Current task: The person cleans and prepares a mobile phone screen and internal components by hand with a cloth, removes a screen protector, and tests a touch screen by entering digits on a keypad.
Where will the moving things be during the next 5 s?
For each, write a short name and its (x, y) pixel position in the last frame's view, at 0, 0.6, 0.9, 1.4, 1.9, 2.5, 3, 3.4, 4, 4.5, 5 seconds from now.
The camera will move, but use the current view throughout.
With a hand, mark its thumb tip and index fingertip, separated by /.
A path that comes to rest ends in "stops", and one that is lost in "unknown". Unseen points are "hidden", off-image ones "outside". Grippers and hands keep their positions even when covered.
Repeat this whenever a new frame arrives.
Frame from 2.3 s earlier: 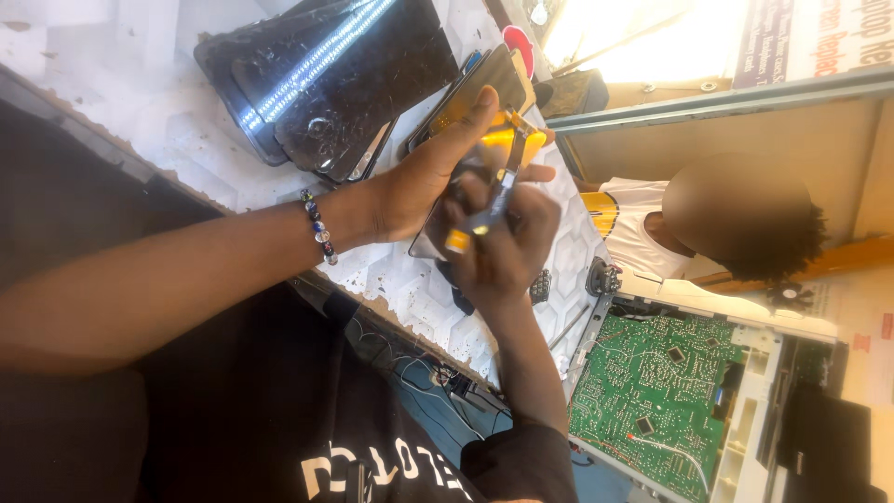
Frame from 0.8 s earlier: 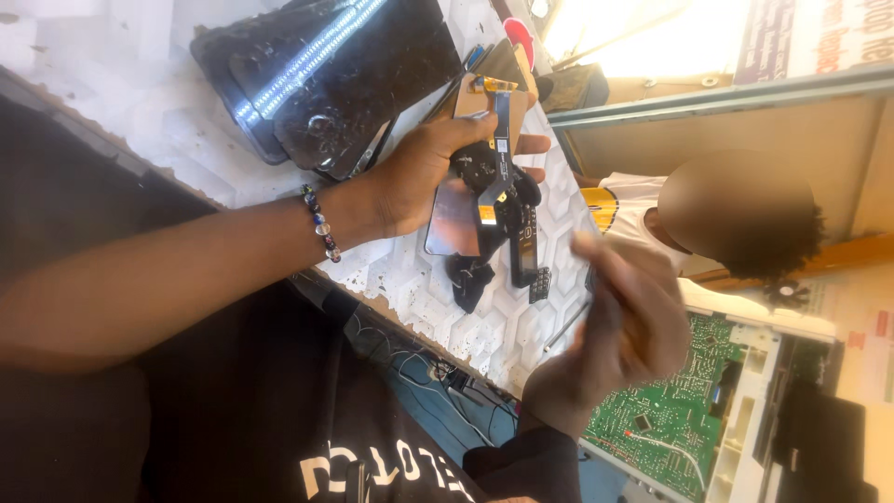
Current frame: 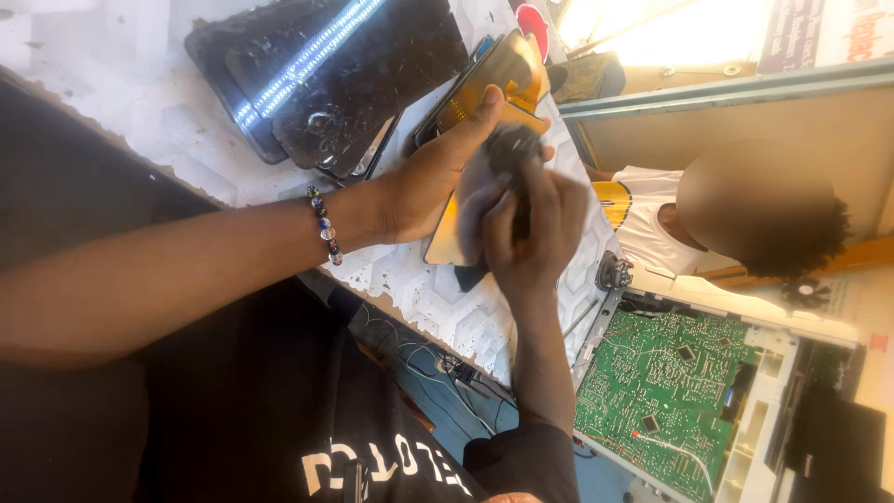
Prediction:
copper-backed phone screen: (483, 184) (502, 183) (498, 169) (478, 159) (505, 162) (471, 96) stops
blue-backed phone screen: (363, 78) (363, 78) (363, 78) (363, 78) (363, 78) (363, 78) (363, 78) (359, 75) (530, 265) (503, 213) (493, 193)
black cloth: (510, 161) (474, 198) (457, 219) (475, 264) (483, 275) (498, 211) (488, 216) (517, 226) (578, 246) (535, 255) (559, 236)
left hand: (488, 93)/(546, 122) (510, 97)/(551, 135) (506, 88)/(550, 120) (474, 56)/(540, 89) (504, 87)/(556, 135) (515, 309)/(476, 276) (510, 310)/(469, 281) (511, 311)/(472, 285) (504, 143)/(530, 211) (512, 129)/(553, 149) (503, 112)/(551, 156)
right hand: (508, 196)/(524, 160) (473, 220)/(491, 211) (458, 243)/(461, 224) (507, 255)/(500, 244) (520, 224)/(510, 225) (520, 160)/(506, 163) (482, 152)/(493, 144) (412, 99)/(404, 40) (570, 241)/(585, 221) (549, 208)/(550, 187) (615, 195)/(637, 205)

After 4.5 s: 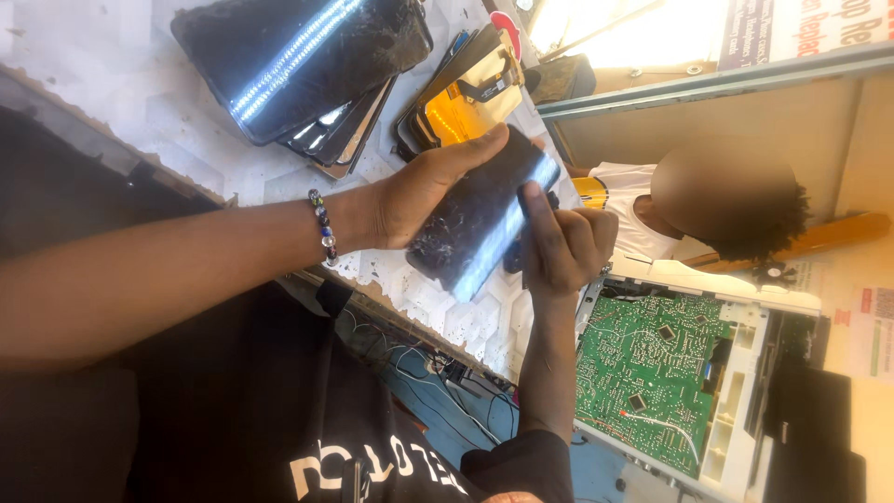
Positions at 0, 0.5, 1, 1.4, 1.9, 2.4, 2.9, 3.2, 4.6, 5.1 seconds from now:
blue-backed phone screen: (483, 214) (472, 194) (480, 170) (462, 212) (473, 162) (469, 160) (468, 170) (461, 171) (466, 170) (471, 172)
black cloth: (517, 254) (541, 235) (446, 217) (473, 210) (429, 228) stops
left hand: (494, 130)/(532, 150) (485, 112)/(531, 156) (480, 113)/(531, 132) (491, 125)/(523, 149) (469, 98)/(520, 112) (445, 78)/(509, 103) (470, 107)/(518, 120) (459, 93)/(512, 111) (470, 94)/(522, 130) (465, 93)/(531, 118)
right hand: (529, 208)/(531, 187) (594, 195)/(614, 204) (436, 234)/(447, 226) (500, 156)/(519, 130) (441, 215)/(449, 195) (440, 211)/(445, 189) (421, 255)/(413, 238) (429, 268)/(413, 253) (457, 212)/(448, 190) (445, 210)/(439, 191)

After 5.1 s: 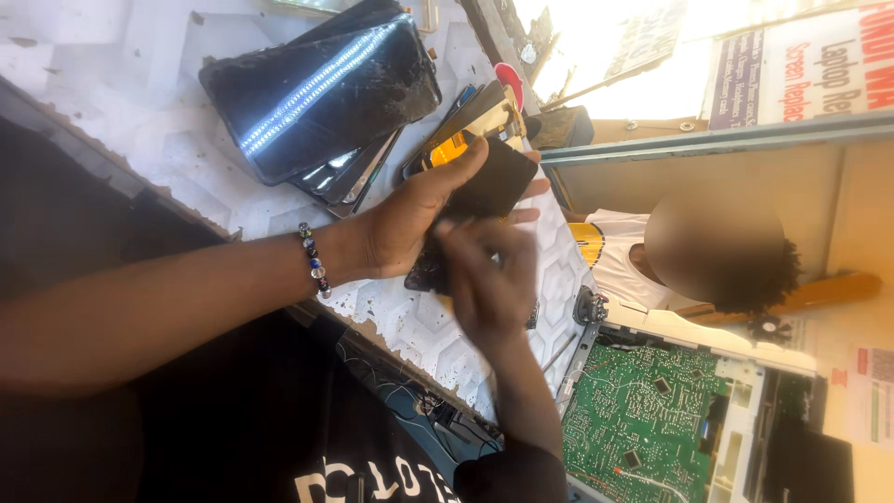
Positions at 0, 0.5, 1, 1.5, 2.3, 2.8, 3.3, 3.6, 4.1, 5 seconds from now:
blue-backed phone screen: (478, 207) (467, 232) (463, 229) (460, 216) (477, 190) (476, 204) (473, 240) (474, 253) (469, 208) (483, 219)
black cloth: (436, 258) (479, 236) (459, 249) (441, 281) (471, 293) (457, 277) (498, 244) (510, 222) (443, 266) (478, 260)
left hand: (477, 137)/(535, 160) (481, 152)/(534, 183) (479, 162)/(527, 183) (463, 147)/(510, 152) (441, 118)/(512, 141) (472, 147)/(523, 175) (494, 177)/(527, 217) (493, 187)/(525, 216) (460, 150)/(511, 155) (488, 160)/(536, 163)
right hand: (455, 241)/(450, 223) (499, 217)/(501, 199) (474, 234)/(475, 216) (410, 286)/(439, 255) (501, 259)/(512, 242) (472, 250)/(479, 228) (502, 217)/(533, 221) (512, 211)/(540, 221) (432, 289)/(443, 284) (477, 241)/(485, 224)

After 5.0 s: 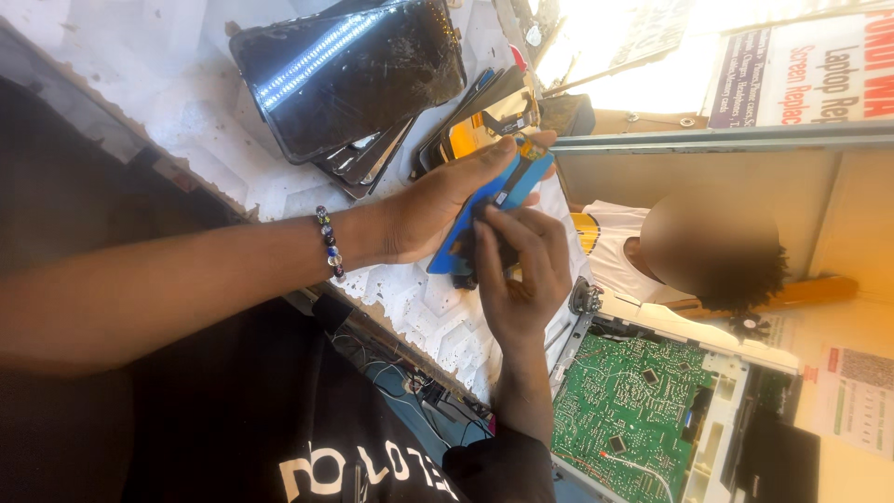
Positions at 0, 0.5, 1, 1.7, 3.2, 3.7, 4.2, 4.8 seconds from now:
blue-backed phone screen: (490, 205) (485, 190) (495, 174) (494, 138) stops
silver-backed phone screen: (348, 80) (348, 80) (348, 80) (348, 80) (529, 255) (524, 233) (491, 194) (497, 191)
black cloth: (483, 247) (474, 292) (491, 288) (496, 249) (569, 293) (590, 284) (467, 245) (461, 233)
left hand: (503, 144)/(550, 150) (493, 117)/(533, 125) (487, 124)/(533, 138) (487, 322)/(465, 325) (523, 168)/(556, 258) (525, 183)/(554, 215) (486, 130)/(542, 157) (495, 140)/(551, 171)
right hand: (483, 227)/(494, 210) (462, 291)/(457, 274) (511, 238)/(501, 232) (505, 179)/(486, 193) (569, 261)/(585, 250) (674, 274)/(675, 259) (441, 268)/(444, 258) (464, 231)/(472, 220)

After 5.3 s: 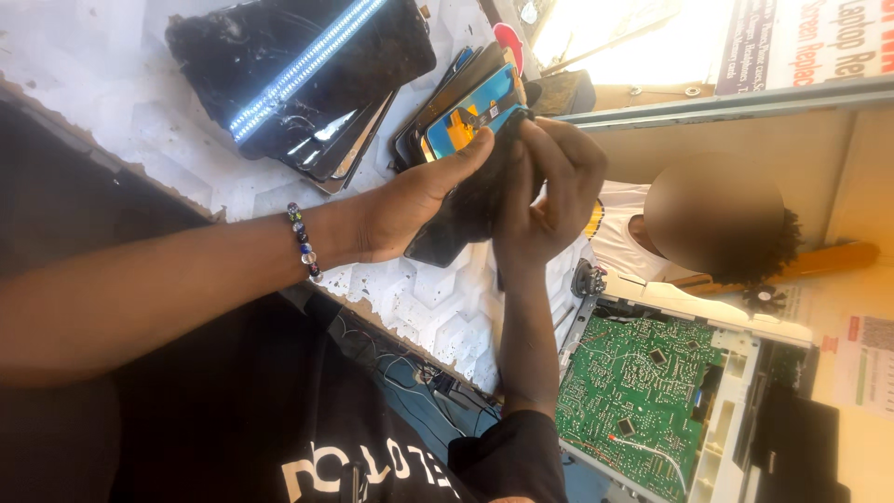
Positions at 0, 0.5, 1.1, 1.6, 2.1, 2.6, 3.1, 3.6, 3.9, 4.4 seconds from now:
silver-backed phone screen: (471, 200) (461, 209) (472, 187) (461, 151) (474, 175) (474, 187) (476, 170) (468, 204) (470, 163) (528, 138)
black cloth: (503, 189) (467, 220) (487, 199) (422, 250) (428, 241) (460, 215) (456, 217) (486, 203) (419, 220) (458, 235)
left hand: (481, 132)/(522, 147) (479, 129)/(527, 160) (483, 128)/(534, 152) (454, 98)/(515, 107) (480, 136)/(524, 141) (488, 130)/(532, 162) (473, 121)/(526, 133) (487, 149)/(527, 158) (463, 102)/(515, 121) (419, 65)/(483, 64)
right hand: (510, 157)/(521, 139) (469, 202)/(469, 192) (506, 180)/(517, 157) (428, 262)/(416, 249) (444, 217)/(449, 210) (476, 184)/(486, 165) (478, 185)/(485, 167) (501, 177)/(511, 156) (418, 230)/(419, 213) (521, 227)/(565, 213)

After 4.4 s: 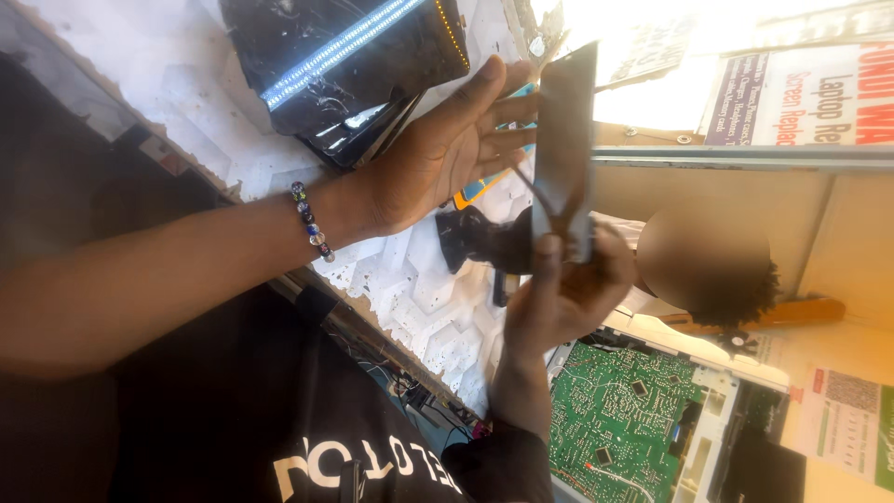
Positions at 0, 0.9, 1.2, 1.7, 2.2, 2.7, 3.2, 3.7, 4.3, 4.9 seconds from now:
silver-backed phone screen: (564, 154) (527, 151) (522, 151) (510, 124) (527, 137) (505, 137) (506, 217) (503, 205) (500, 201) (481, 230)
black cloth: (483, 239) (454, 273) (454, 273) (518, 238) (487, 248) (493, 259) (516, 227) (478, 235) (482, 222) (490, 237)
left hand: (488, 61)/(537, 73) (527, 130)/(570, 139) (521, 171)/(562, 131) (504, 171)/(541, 101) (518, 178)/(562, 123) (518, 115)/(552, 122) (525, 163)/(552, 210) (530, 151)/(550, 201) (520, 123)/(554, 187) (528, 157)/(530, 225)
right hand: (548, 239)/(596, 232) (466, 237)/(475, 204) (461, 239)/(472, 201) (556, 229)/(591, 204) (512, 225)/(510, 205) (493, 239)/(488, 223) (520, 199)/(545, 193) (492, 217)/(500, 193) (489, 216)/(490, 194) (514, 203)/(525, 182)

